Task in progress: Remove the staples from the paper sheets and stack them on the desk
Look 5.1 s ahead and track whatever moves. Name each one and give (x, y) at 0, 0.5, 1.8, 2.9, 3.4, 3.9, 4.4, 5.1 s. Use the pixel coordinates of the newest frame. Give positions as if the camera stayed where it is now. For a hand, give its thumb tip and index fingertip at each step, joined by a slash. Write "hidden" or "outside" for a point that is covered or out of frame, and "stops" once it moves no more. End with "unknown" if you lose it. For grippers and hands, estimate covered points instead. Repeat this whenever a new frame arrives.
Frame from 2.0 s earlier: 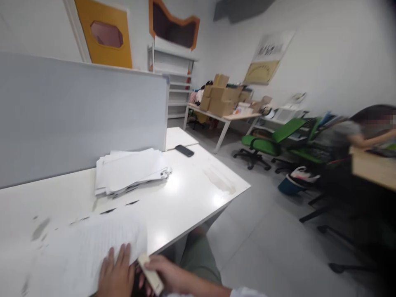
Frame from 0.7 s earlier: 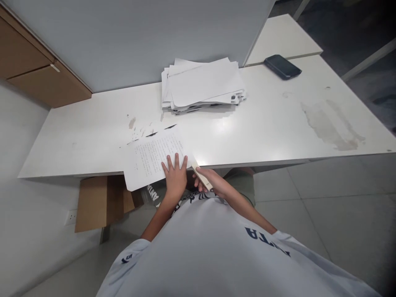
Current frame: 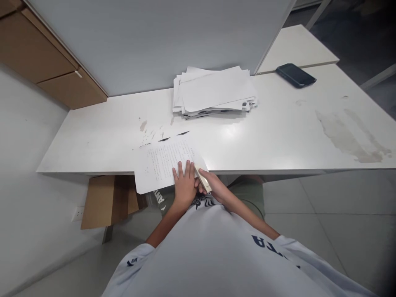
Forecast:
cream stapler: (204, 181) (203, 181) (214, 180) (211, 180) (212, 180) (269, 193) (253, 191) (244, 185)
paper sheet with lines of text: (167, 163) (167, 163) (184, 151) (160, 152) (233, 79) (209, 85) (209, 86) (189, 146)
left hand: (194, 180)/(192, 163) (196, 181)/(193, 163) (176, 170)/(180, 164) (174, 180)/(164, 167) (181, 106)/(181, 97) (187, 101)/(177, 78) (200, 100)/(201, 93) (165, 151)/(155, 145)
right hand: (198, 168)/(197, 185) (199, 169)/(198, 185) (211, 168)/(207, 176) (208, 169)/(203, 175) (210, 169)/(203, 175) (270, 183)/(264, 186) (253, 186)/(249, 188) (243, 182)/(238, 180)

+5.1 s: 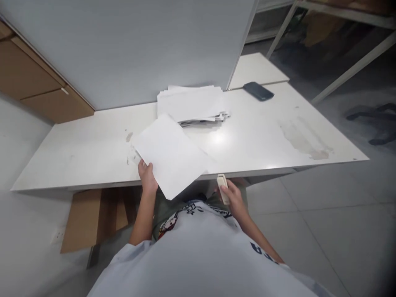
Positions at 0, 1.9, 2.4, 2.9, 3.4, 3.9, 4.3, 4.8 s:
cream stapler: (223, 189) hidden hidden (191, 180) (225, 162) stops
paper sheet with lines of text: (171, 155) (80, 155) (183, 104) (183, 107) (190, 101) (196, 101) stops
paper sheet with a printed box: hidden hidden hidden hidden hidden (149, 95) (165, 86) (195, 98)
left hand: (151, 161)/(142, 156) (114, 164)/(83, 154) (168, 116)/(172, 106) (172, 123)/(177, 116) (167, 119)/(169, 117) (154, 110)/(155, 110) (161, 91)/(160, 87) (202, 108)/(203, 114)

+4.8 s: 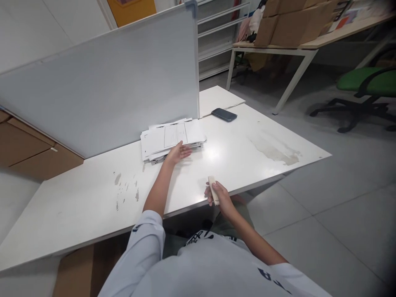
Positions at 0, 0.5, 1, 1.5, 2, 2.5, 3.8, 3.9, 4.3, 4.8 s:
cream stapler: (213, 191) (214, 193) (214, 193) (220, 227) (221, 232) (211, 229) (196, 179) (203, 196) (212, 216) (243, 215)
paper sheet with lines of text: (175, 137) (175, 137) (175, 137) (175, 137) (175, 137) (175, 137) (179, 158) (186, 177) (193, 189) (203, 192)
paper sheet with a printed box: (174, 135) (175, 132) (171, 130) (179, 193) (179, 194) (176, 200) (132, 123) (150, 126) (172, 139) (174, 138)
left hand: (181, 142)/(184, 146) (182, 142)/(182, 142) (170, 143)/(176, 134) (169, 215)/(181, 209) (169, 214)/(182, 209) (170, 220)/(179, 214) (141, 149)/(142, 135) (159, 145)/(163, 134) (187, 160)/(188, 150) (181, 210)/(191, 205)
right hand: (212, 184)/(207, 185) (212, 185)/(208, 187) (211, 184)/(208, 189) (212, 219)/(211, 227) (214, 225)/(214, 235) (203, 221)/(207, 229) (200, 180)/(195, 174) (207, 194)/(201, 188) (214, 216)/(208, 207) (232, 216)/(239, 211)

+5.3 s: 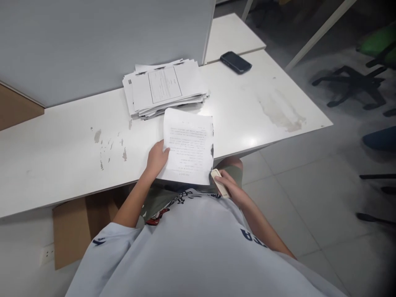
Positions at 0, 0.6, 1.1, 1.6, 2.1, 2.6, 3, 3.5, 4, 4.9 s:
cream stapler: (220, 183) (213, 180) (217, 185) (211, 179) (201, 177) (180, 120) (182, 106) (216, 163) (208, 164) (208, 186)
paper sheet with lines of text: (188, 147) (191, 151) (189, 155) (192, 158) (177, 158) (74, 129) outside (167, 83) (174, 86) (174, 86)
paper sheet with a printed box: (165, 85) (165, 85) (165, 85) (165, 85) (165, 85) (165, 85) (165, 92) (198, 140) (174, 163) (178, 155)
left hand: (167, 148)/(166, 140) (171, 141)/(177, 134) (171, 144)/(179, 134) (170, 144)/(180, 136) (188, 183)/(195, 163) (100, 173)/(66, 165) (75, 188)/outside (153, 95)/(161, 82) (179, 146)/(187, 133) (186, 175)/(198, 166)
right hand: (214, 175)/(217, 176) (209, 172)/(207, 176) (212, 179)/(211, 178) (203, 170)/(208, 179) (194, 167)/(199, 177) (175, 127)/(178, 120) (183, 111)/(184, 105) (216, 160)/(213, 154) (206, 169)/(206, 159) (204, 175)/(198, 180)

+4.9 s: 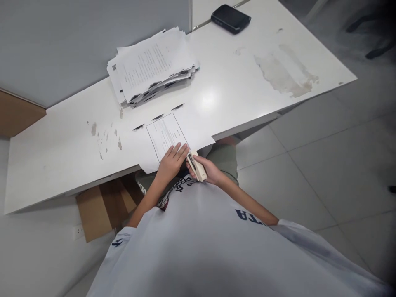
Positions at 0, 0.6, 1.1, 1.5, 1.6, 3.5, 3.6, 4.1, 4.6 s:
cream stapler: (197, 166) (195, 168) (193, 168) (191, 168) (191, 167) (184, 111) (188, 115) (191, 121) (198, 154)
paper sheet with lines of text: (152, 64) (152, 64) (152, 64) (152, 64) (152, 64) (156, 90) (166, 95) (167, 108) (174, 133)
paper sheet with a printed box: (168, 139) (166, 140) (160, 140) (158, 143) (159, 142) outside (40, 95) (138, 63) (137, 60)
left hand: (179, 158)/(189, 148) (175, 161)/(187, 152) (174, 160)/(183, 154) (169, 161)/(180, 154) (172, 162)/(182, 156) (40, 134)/(17, 117) (77, 109)/(63, 89) (152, 80)/(151, 65) (185, 163)/(186, 144)
right hand: (192, 156)/(188, 161) (187, 158)/(188, 163) (185, 157)/(186, 163) (181, 159)/(183, 165) (181, 158)/(183, 164) (182, 111)/(182, 99) (185, 114)/(186, 101) (189, 121)/(188, 111) (197, 154)/(193, 142)

